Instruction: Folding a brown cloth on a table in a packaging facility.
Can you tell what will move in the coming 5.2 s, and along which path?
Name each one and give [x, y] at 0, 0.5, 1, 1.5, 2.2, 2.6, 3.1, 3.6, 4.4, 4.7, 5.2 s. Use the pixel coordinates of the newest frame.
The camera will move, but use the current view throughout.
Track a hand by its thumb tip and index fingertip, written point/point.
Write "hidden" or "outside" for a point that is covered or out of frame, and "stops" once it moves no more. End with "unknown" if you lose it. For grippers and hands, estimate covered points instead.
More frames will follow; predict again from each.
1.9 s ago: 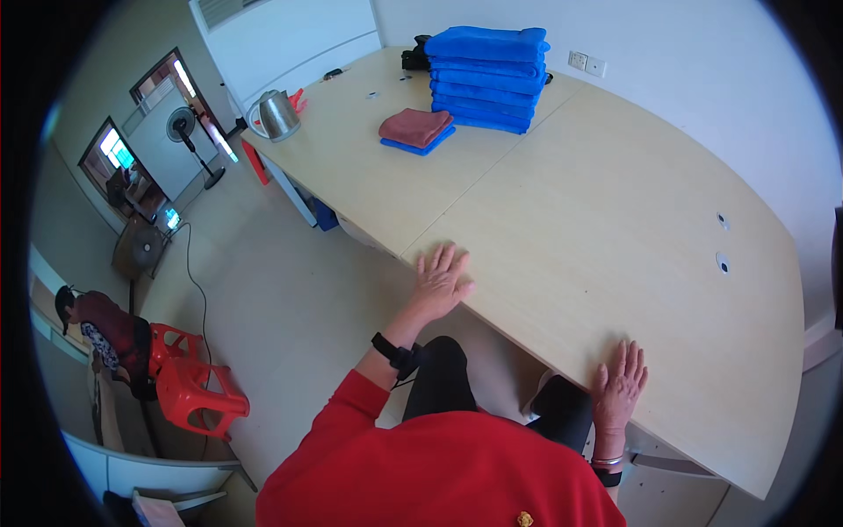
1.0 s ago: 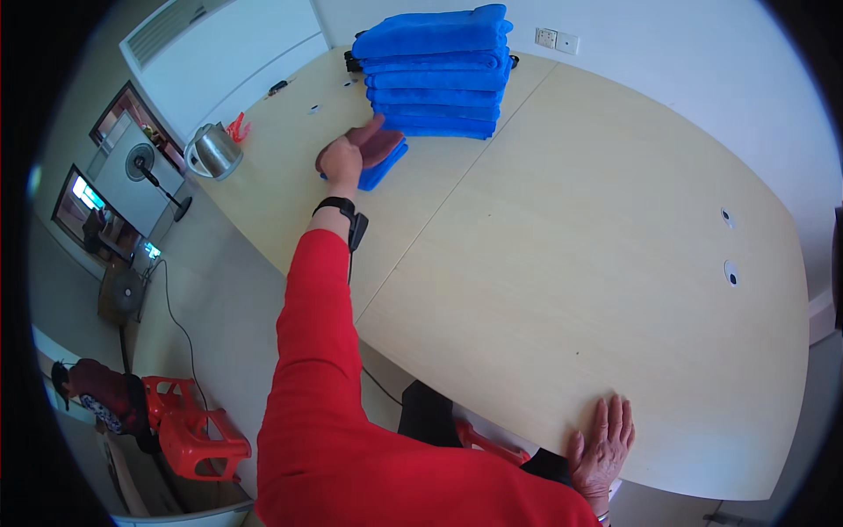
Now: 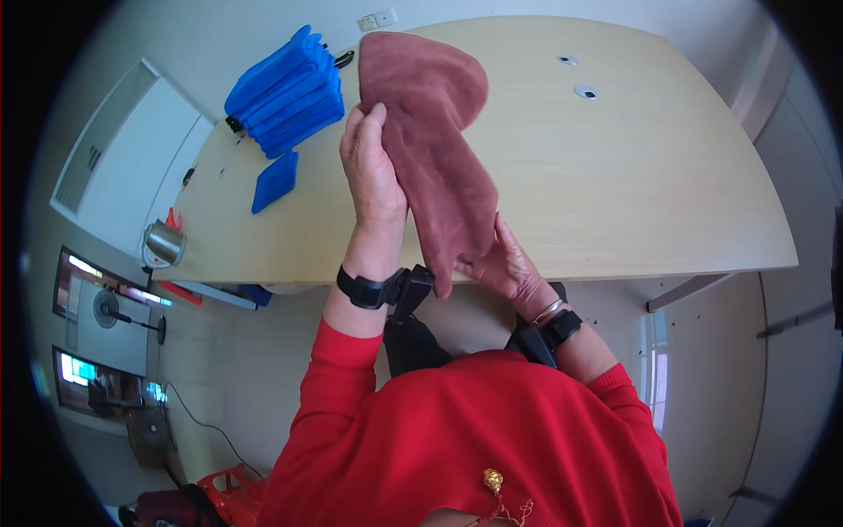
brown cloth: [432, 155] [453, 165] [463, 144] [486, 217] stops
left hand: [379, 103]/[389, 103] [382, 115]/[385, 110] [388, 158]/[385, 154] [462, 213]/[463, 195] [437, 207]/[419, 186] [492, 220]/[484, 190] [468, 225]/[460, 195] [293, 206]/[276, 195] [385, 181]/[375, 163] [493, 221]/[485, 192] [461, 217]/[455, 190]
right hand: [496, 211]/[456, 211] [526, 207]/[512, 198] [553, 139]/[550, 126] [517, 203]/[519, 181] [563, 198]/[578, 174] [497, 209]/[500, 179] [535, 205]/[542, 179] [543, 213]/[550, 185] [541, 207]/[550, 180] [536, 210]/[544, 182] [493, 209]/[503, 181]

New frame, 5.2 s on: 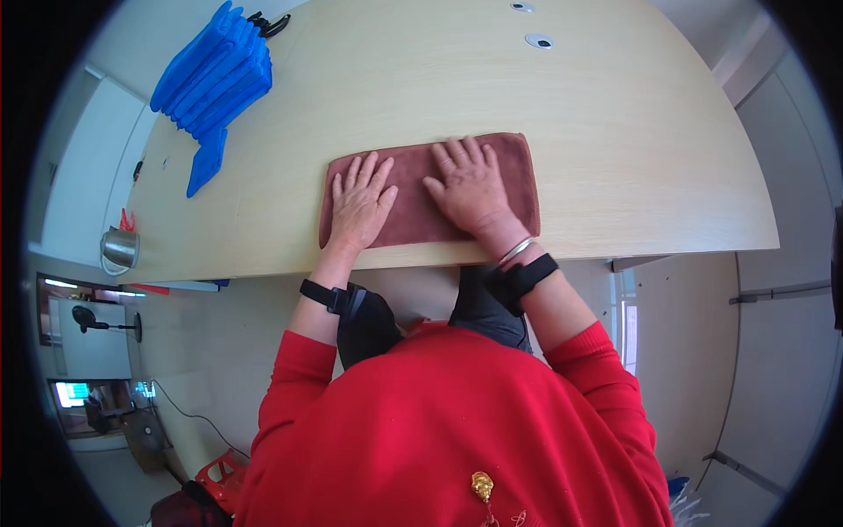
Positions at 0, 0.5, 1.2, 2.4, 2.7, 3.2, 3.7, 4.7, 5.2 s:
brown cloth: [424, 191] [424, 191] [424, 191] [424, 191] [424, 191] [424, 191] [402, 191] [404, 207] [404, 207]
left hand: [394, 190]/[386, 159] [363, 189]/[344, 164] [376, 183]/[357, 160] [362, 209]/[346, 184] [404, 189]/[394, 163] [357, 193]/[343, 165] [328, 237]/[331, 213] [321, 164]/[315, 158] [366, 203]/[357, 172]
right hand: [429, 179]/[440, 145] [464, 164]/[480, 134] [477, 163]/[488, 133] [491, 167]/[498, 134] [399, 189]/[395, 155] [461, 170]/[476, 137] [486, 229]/[480, 191] [511, 147]/[519, 136] [422, 197]/[437, 159]

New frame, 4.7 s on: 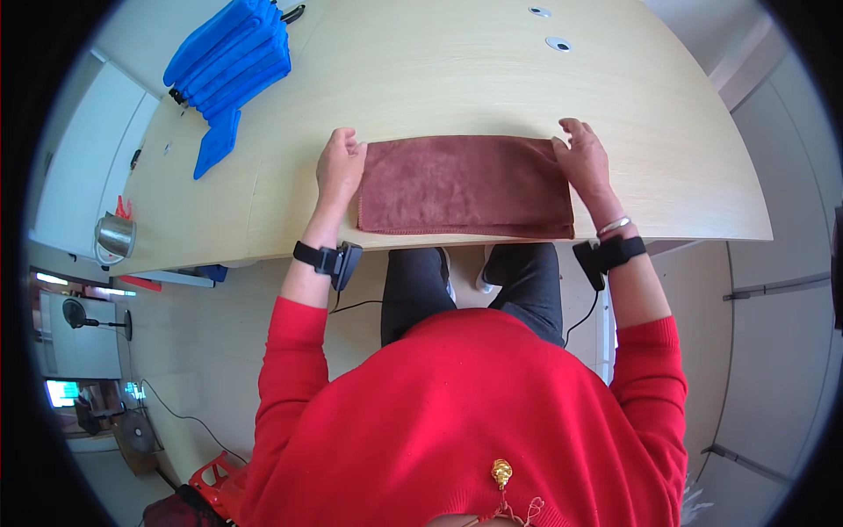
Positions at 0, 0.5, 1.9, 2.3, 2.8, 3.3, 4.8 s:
left hand: [360, 142]/[353, 137] [410, 183]/[400, 152] [425, 165]/[406, 139] [473, 174]/[462, 140] [436, 180]/[425, 149] [379, 186]/[368, 163] [419, 214]/[425, 202]
right hand: [554, 138]/[559, 128] [471, 179]/[485, 144] [528, 190]/[540, 155] [525, 158]/[532, 132] [505, 168]/[512, 139] [502, 167]/[511, 138] [540, 209]/[535, 192]

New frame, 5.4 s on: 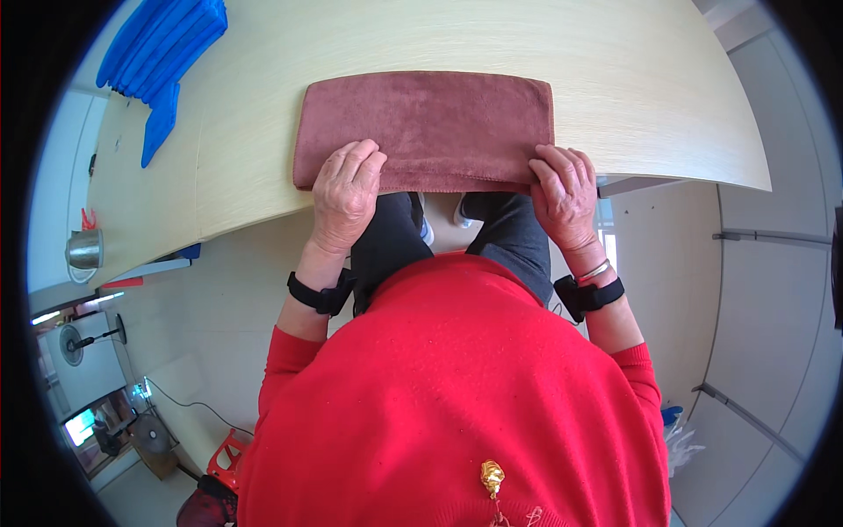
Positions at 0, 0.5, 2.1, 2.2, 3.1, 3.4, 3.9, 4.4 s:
brown cloth: [427, 130] [431, 134] [431, 134] [431, 134] [420, 131] [418, 131] [440, 140] [449, 101]
left hand: [372, 169]/[381, 154] [405, 125]/[403, 111] [387, 157]/[378, 112] [384, 172]/[375, 124] [365, 185]/[362, 155] [360, 187]/[358, 162] [347, 125]/[348, 117] [385, 124]/[381, 107]
right hand: [540, 176]/[534, 160] [514, 112]/[517, 87] [479, 132]/[482, 85] [480, 151]/[481, 100] [475, 202]/[463, 155] [494, 193]/[485, 154] [554, 114]/[552, 109] [543, 135]/[536, 108]

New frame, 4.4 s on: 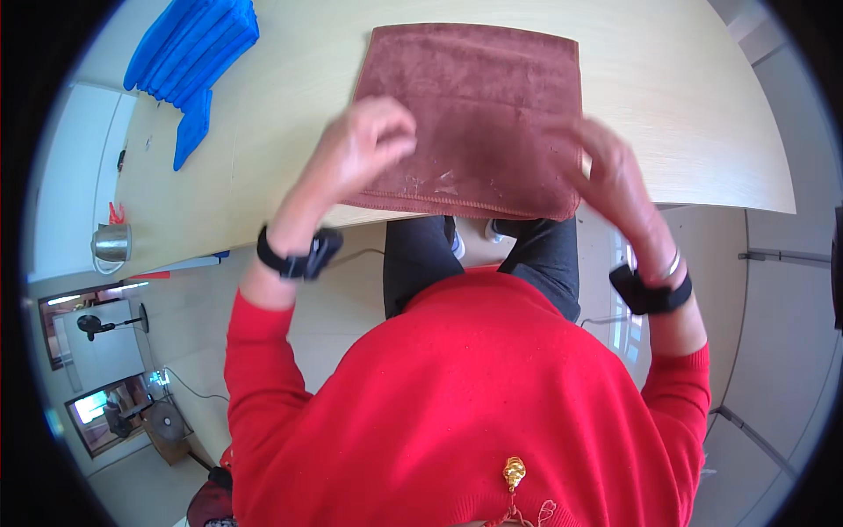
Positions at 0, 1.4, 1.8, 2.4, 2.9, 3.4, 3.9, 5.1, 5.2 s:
brown cloth: [468, 119] [462, 124] [468, 123] [466, 124] [463, 123] [468, 123] [473, 122] [511, 64] [525, 56]
left hand: [406, 141]/[402, 124] [342, 209]/[347, 198] [357, 200]/[355, 194] [553, 221]/[563, 212] [541, 241]/[557, 232] [426, 216]/[428, 202] [371, 217]/[359, 199] [279, 71]/[268, 59] [248, 16]/[237, 1]
right hand: [559, 152]/[551, 125] [564, 227]/[571, 216] [569, 215]/[556, 214] [563, 225]/[556, 223] [568, 220]/[553, 230] [577, 218]/[573, 217] [600, 200]/[594, 198] [776, 76]/[754, 56] unknown

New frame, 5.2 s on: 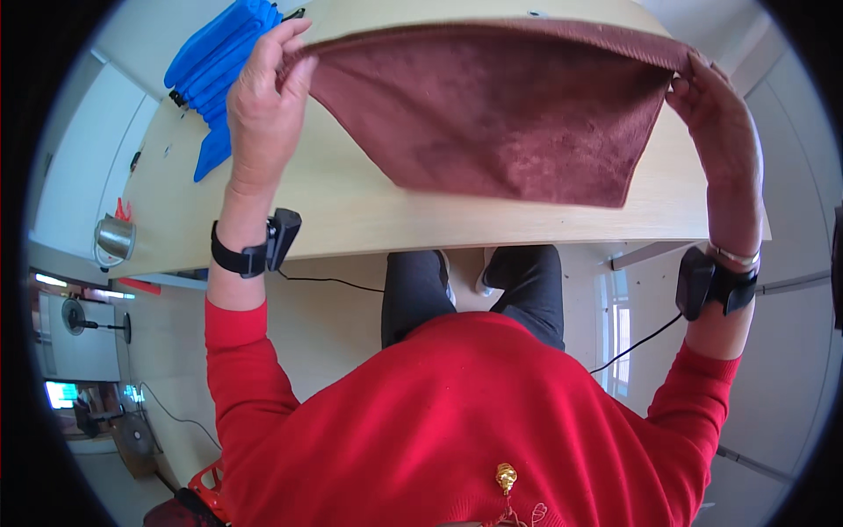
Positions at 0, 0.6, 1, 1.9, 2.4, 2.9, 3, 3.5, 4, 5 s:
brown cloth: [501, 112] [488, 32] [471, 125] [465, 172] [465, 172] [465, 172] [465, 172] [465, 172] [465, 172] [460, 190]
left hand: [316, 57]/[311, 43] [339, 22]/[332, 23] [360, 181]/[359, 174] [447, 102]/[442, 79] [419, 102]/[402, 82] [453, 166]/[445, 134] [441, 167]/[433, 136] [390, 184]/[373, 151] [408, 234]/[401, 192] [363, 244]/[367, 233]
right hand: [697, 60]/[679, 52] [638, 3]/[630, 2] [595, 155]/[591, 152] [435, 93]/[446, 74] [521, 99]/[537, 82] [468, 161]/[474, 128] [488, 160]/[494, 129] [556, 170]/[569, 140] [555, 205]/[565, 173] [554, 246]/[543, 223]

